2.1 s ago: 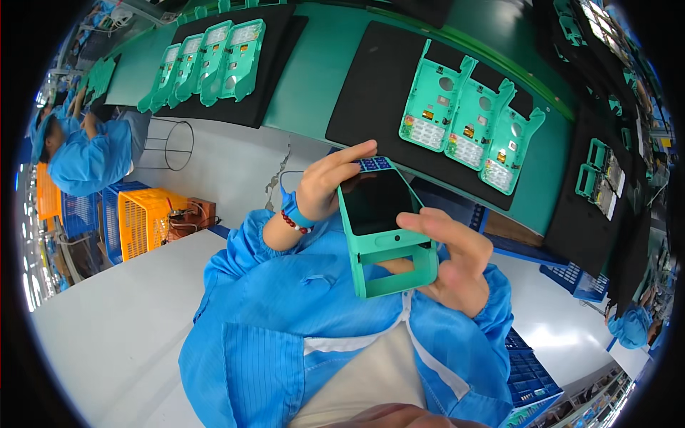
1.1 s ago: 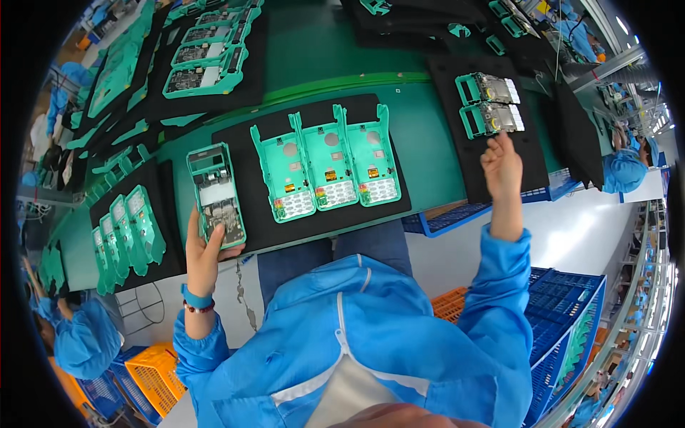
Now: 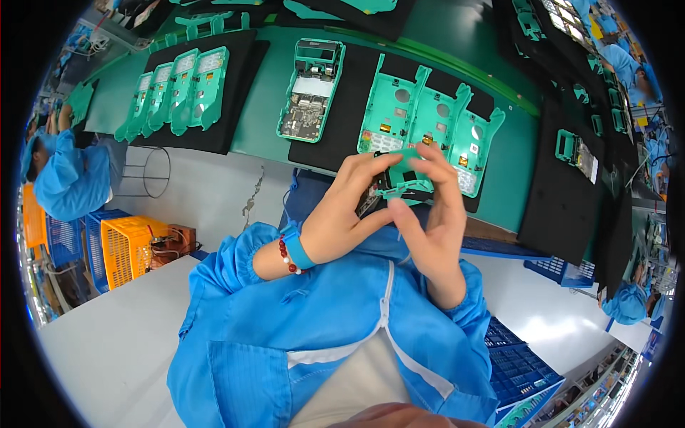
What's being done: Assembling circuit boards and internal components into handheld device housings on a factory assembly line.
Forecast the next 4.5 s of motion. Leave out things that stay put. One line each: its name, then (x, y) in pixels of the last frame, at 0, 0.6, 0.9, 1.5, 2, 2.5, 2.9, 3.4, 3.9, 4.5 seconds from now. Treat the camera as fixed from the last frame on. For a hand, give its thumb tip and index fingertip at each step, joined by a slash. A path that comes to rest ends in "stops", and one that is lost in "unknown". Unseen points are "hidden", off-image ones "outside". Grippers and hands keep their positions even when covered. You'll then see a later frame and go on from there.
green terminal housing: (391, 110) (391, 110) (391, 110) (391, 110) (391, 110) (391, 110) (378, 133) (385, 129) (380, 114) (367, 170)
circuit board with green bracket: (396, 187) (398, 197) (401, 195) (410, 208) (434, 216) (439, 131) (393, 125) (385, 126) (377, 106) (395, 177)
left hand: (391, 215)/(396, 156) (395, 224)/(401, 167) (398, 236)/(392, 158) (375, 227)/(387, 199) (388, 222)/(420, 197) (358, 189)/(367, 178) (352, 191)/(368, 179) (358, 190)/(375, 170) (353, 169)/(366, 141) (289, 172)/(327, 162)
right hand: (393, 205)/(414, 164) (400, 208)/(404, 191) (419, 218)/(425, 212) (397, 236)/(448, 182) (413, 245)/(432, 189) (458, 114)/(471, 102) (394, 105)/(397, 96) (402, 88)/(402, 68) (440, 113)/(462, 80) (355, 197)/(399, 153)

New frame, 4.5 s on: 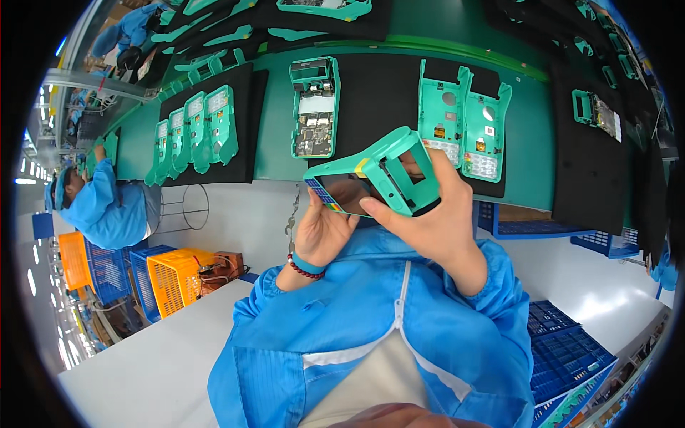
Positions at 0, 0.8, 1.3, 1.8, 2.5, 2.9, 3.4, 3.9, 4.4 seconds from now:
green terminal housing: (375, 177) (386, 182) (395, 186) (398, 193) (369, 108) stops
circuit board with green bracket: (398, 180) (417, 176) (422, 186) (413, 194) (369, 106) stops
circuit board with green bracket: (597, 113) (597, 113) (597, 113) (597, 113) (597, 113) (599, 107) (392, 157) (424, 197) (419, 209)
left hand: (308, 190)/(342, 175) (306, 194)/(324, 178) (315, 197)/(346, 181) (333, 196)/(375, 184) (355, 167)/(367, 144) (418, 199)/(422, 177) (396, 168)/(390, 133) (429, 216)/(425, 154) (410, 207)/(411, 180)
right hand: (366, 205)/(402, 154) (387, 218)/(407, 158) (390, 223)/(410, 164) (392, 223)/(410, 167) (577, 141)/(578, 141) (600, 120)/(592, 120) (453, 190)/(454, 161) (435, 198)/(435, 183) (459, 203)/(466, 172)

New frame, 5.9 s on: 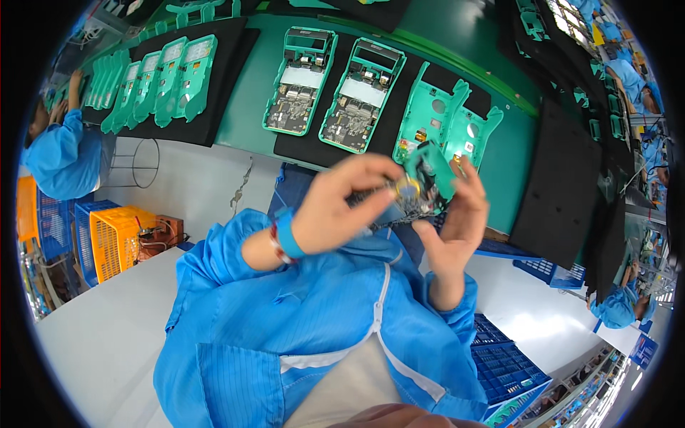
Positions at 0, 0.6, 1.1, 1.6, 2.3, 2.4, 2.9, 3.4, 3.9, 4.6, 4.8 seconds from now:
green terminal housing: (427, 117) (427, 117) (419, 141) (421, 141) (420, 144) (419, 143) (420, 139) (419, 143) (418, 135) (378, 186) (373, 191)
circuit board with green bracket: (409, 193) (480, 145) (433, 143) (426, 138) (426, 143) (423, 140) (420, 138) (419, 141) (418, 133) (402, 190) (392, 193)
left hand: (386, 195)/(395, 169) (379, 192)/(400, 181) (372, 193)/(390, 186) (376, 194)/(401, 180) (379, 196)/(407, 180) (379, 197)/(405, 180) (377, 192)/(406, 178) (392, 195)/(415, 180) (391, 188)/(416, 170) (292, 171)/(327, 165) (292, 173)/(327, 172)
right hand: (407, 225)/(454, 181) (518, 147)/(530, 140) (439, 136)/(465, 119) (431, 108)/(456, 88) (434, 125)/(445, 108) (434, 116)/(446, 102) (439, 97)/(453, 90) (434, 107)/(452, 98) (442, 105)/(457, 78) (380, 213)/(422, 171) (373, 217)/(418, 180)

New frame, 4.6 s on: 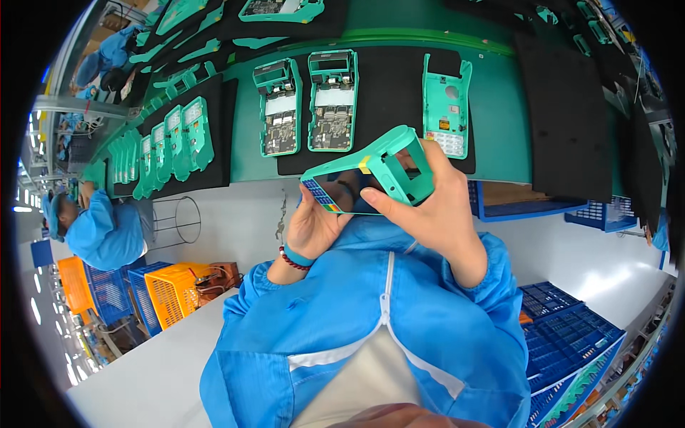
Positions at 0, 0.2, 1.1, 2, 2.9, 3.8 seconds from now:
green terminal housing: (369, 173) (366, 179) (376, 101) (382, 104) (386, 97) (386, 97)
circuit board with green bracket: (396, 171) (388, 177) (375, 101) (382, 104) (386, 98) (386, 98)
circuit board with green bracket: hidden hidden hidden (573, 145) (394, 156) (416, 196)
black foam mat: (561, 118) (561, 118) (564, 125) (650, 177) stops
left hand: (299, 185)/(328, 171) (300, 187)/(330, 177) (367, 157)/(383, 134) (374, 161)/(390, 140) (393, 183)/(380, 134) (403, 221)/(398, 179)
right hand: (369, 195)/(399, 146) (364, 201)/(399, 155) (583, 162)/(612, 169) (589, 166)/(579, 168) (419, 207)/(423, 188) (450, 216)/(452, 179)

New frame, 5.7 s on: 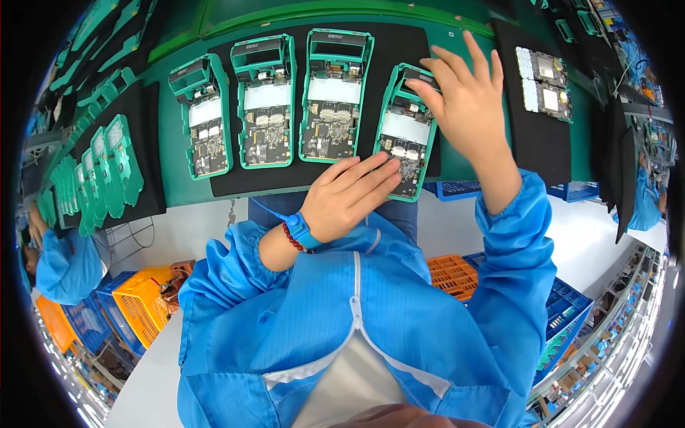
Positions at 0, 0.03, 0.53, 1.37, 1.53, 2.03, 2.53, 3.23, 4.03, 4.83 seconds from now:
green terminal housing: (407, 133) (407, 132) (396, 131) (359, 179) (375, 172) (420, 120) (405, 120) (392, 123) (417, 121) (400, 149)
circuit board with green bracket: (408, 129) (408, 129) (397, 127) (403, 186) (413, 168) (435, 125) (417, 121) (402, 119) (426, 118) (441, 146)
left hand: (375, 193)/(396, 176) (376, 192)/(396, 175) (359, 176)/(367, 152) (266, 187)/(299, 177) (273, 187)/(302, 157) (379, 180)/(402, 163) (371, 184)/(395, 164) (368, 192)/(381, 171) (383, 183)/(403, 165) (301, 146)/(326, 131)
right hand: (411, 82)/(434, 63) (410, 82)/(433, 63) (466, 112)/(473, 68) (355, 209)/(405, 145) (398, 186)/(419, 137) (572, 155)/(573, 150) (588, 180)/(583, 176) (604, 170)/(597, 158) (565, 135)/(566, 128) (416, 160)/(447, 102)

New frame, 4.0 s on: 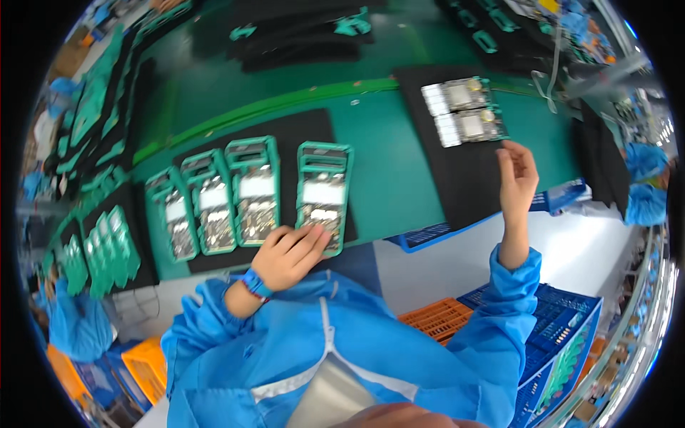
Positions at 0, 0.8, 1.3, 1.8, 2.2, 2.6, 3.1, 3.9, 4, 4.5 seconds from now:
green handheld terminal with circuit board: (173, 214) (173, 214) (173, 214) (173, 214) (173, 214) (173, 214) (204, 206) (195, 91) (181, 94) (190, 35)
green terminal housing: (211, 201) (211, 201) (211, 201) (211, 201) (211, 201) (211, 201) (211, 201) (179, 127) (168, 130) (183, 54)
green terminal housing: (255, 190) (255, 190) (255, 190) (255, 190) (255, 190) (255, 190) (255, 190) (176, 164) (170, 165) (177, 75)
green terminal housing: (322, 197) (293, 222) (303, 233) (328, 228) (334, 213) (323, 194) (330, 187) (186, 201) (186, 199) (177, 94)
circuit board with green bracket: (211, 201) (211, 201) (211, 201) (211, 201) (211, 201) (211, 201) (211, 201) (180, 129) (169, 131) (183, 54)
circuit board with green bracket: (255, 190) (255, 190) (255, 190) (255, 190) (255, 190) (255, 190) (255, 190) (178, 166) (171, 166) (177, 75)
circuit board with green bracket: (322, 195) (325, 214) (327, 228) (328, 228) (334, 211) (321, 194) (329, 186) (187, 202) (187, 200) (177, 94)
black foam mat: (262, 190) (262, 190) (262, 190) (262, 190) (262, 190) (262, 190) (262, 190) (184, 165) (177, 166) (174, 77)
left hand: (317, 252)/(327, 235) (236, 234)/(252, 220) (242, 239)/(274, 223) (304, 283)/(318, 272) (316, 266)/(331, 253) (312, 263)/(314, 241) (184, 229)/(173, 214) (186, 219)/(199, 211) (192, 213)/(211, 222) (199, 159)/(199, 141)
right hand: (498, 154)/(499, 146) (309, 234)/(335, 176) (295, 256)/(331, 199) (356, 206)/(352, 186) (345, 187)/(354, 167) (331, 163)/(346, 135) (351, 196)/(366, 159) (233, 128)/(240, 116) (249, 142)/(255, 125) (268, 160)/(267, 152)

